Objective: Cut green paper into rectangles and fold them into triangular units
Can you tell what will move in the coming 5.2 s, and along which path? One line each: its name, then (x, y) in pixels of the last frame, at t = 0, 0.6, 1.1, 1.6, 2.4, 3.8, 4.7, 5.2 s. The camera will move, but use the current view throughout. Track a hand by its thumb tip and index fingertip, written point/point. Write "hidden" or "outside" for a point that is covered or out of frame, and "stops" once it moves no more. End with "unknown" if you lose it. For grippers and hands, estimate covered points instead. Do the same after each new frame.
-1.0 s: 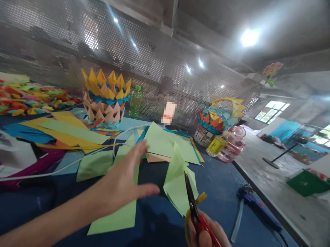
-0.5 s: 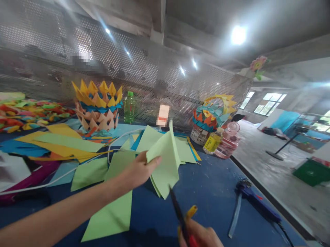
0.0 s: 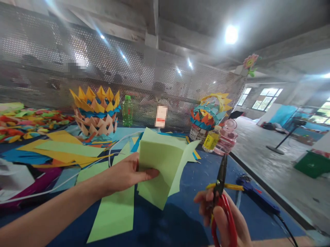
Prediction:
red and yellow scissors: (220, 199) (204, 192) (189, 193) (187, 188) (202, 182) (199, 182) (192, 197) hidden
creased green paper sheet: (162, 167) (162, 174) (163, 169) (173, 164) (168, 163) (163, 174) (146, 149) (143, 148)
left hand: (160, 171)/(165, 166) (166, 183)/(165, 175) (176, 170)/(176, 168) (174, 178)/(181, 173) (158, 164)/(157, 158) (157, 183)/(160, 176) (146, 160)/(147, 155) (143, 157)/(144, 153)
right hand: (216, 204)/(207, 203) (194, 196)/(192, 192) (168, 204)/(180, 191) (166, 196)/(173, 178) (183, 185)/(189, 179) (186, 180)/(186, 178) (186, 198)/(182, 199) unknown

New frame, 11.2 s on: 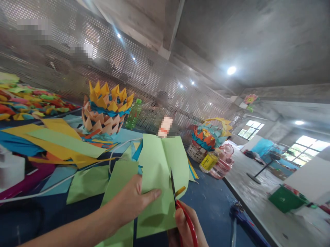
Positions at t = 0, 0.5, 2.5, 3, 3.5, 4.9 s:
creased green paper sheet: (163, 180) (167, 178) (158, 186) (157, 189) (157, 190) (161, 194)
left hand: (168, 191)/(166, 192) (174, 194)/(171, 192) (162, 171)/(161, 169) (164, 173)/(162, 169) (165, 175)/(163, 172) (166, 179)/(166, 176)

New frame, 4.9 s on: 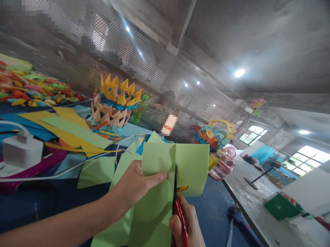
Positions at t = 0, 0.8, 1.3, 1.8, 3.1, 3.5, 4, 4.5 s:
creased green paper sheet: (168, 187) (168, 190) (168, 189) (163, 191) (160, 192) (160, 193) stops
left hand: (174, 173)/(172, 170) (172, 175)/(171, 173) (171, 178)/(171, 178) (170, 161)/(167, 167) (168, 164)/(162, 173) (169, 165)/(163, 174) (168, 165)/(164, 172) (168, 168)/(162, 175)
right hand: (172, 216)/(165, 201) (173, 212)/(166, 190) (170, 200)/(164, 198) (172, 214)/(161, 202) (171, 220)/(162, 198) (171, 217)/(160, 196) (167, 206)/(161, 196) (170, 214)/(166, 190)

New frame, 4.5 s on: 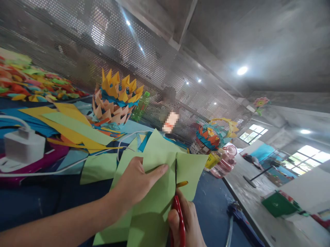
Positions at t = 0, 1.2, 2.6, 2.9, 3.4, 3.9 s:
red and yellow scissors: (177, 198) (181, 195) (199, 199) (212, 205) (245, 222) (245, 222)
creased green paper sheet: (162, 192) (162, 198) (152, 200) (151, 199) (154, 209) (158, 222)
curled green paper strip: hidden hidden (178, 188) (178, 188) (178, 188) (179, 215)
left hand: (171, 165)/(164, 172) (173, 171)/(173, 176) (168, 164)/(163, 167) (168, 162)/(164, 165) (176, 172)/(170, 174) (173, 185)/(170, 186)
right hand: (173, 211)/(168, 188) (175, 208)/(176, 185) (190, 203)/(183, 215) (203, 204)/(205, 217) (194, 188)/(195, 189) (186, 198)/(179, 202)

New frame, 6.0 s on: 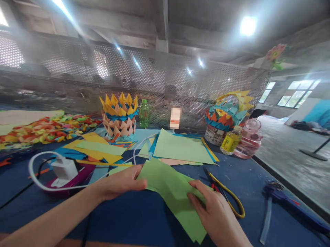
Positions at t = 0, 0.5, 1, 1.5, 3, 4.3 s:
creased green paper sheet: (175, 196) (171, 180) (170, 189) (169, 191) (174, 200) hidden
small green paper rectangle: (119, 170) (119, 170) (119, 170) (119, 170) (119, 170) (125, 177)
right hand: (191, 193)/(186, 188) (191, 189)/(204, 164) (193, 195)/(197, 175) (190, 198)/(190, 186) unknown

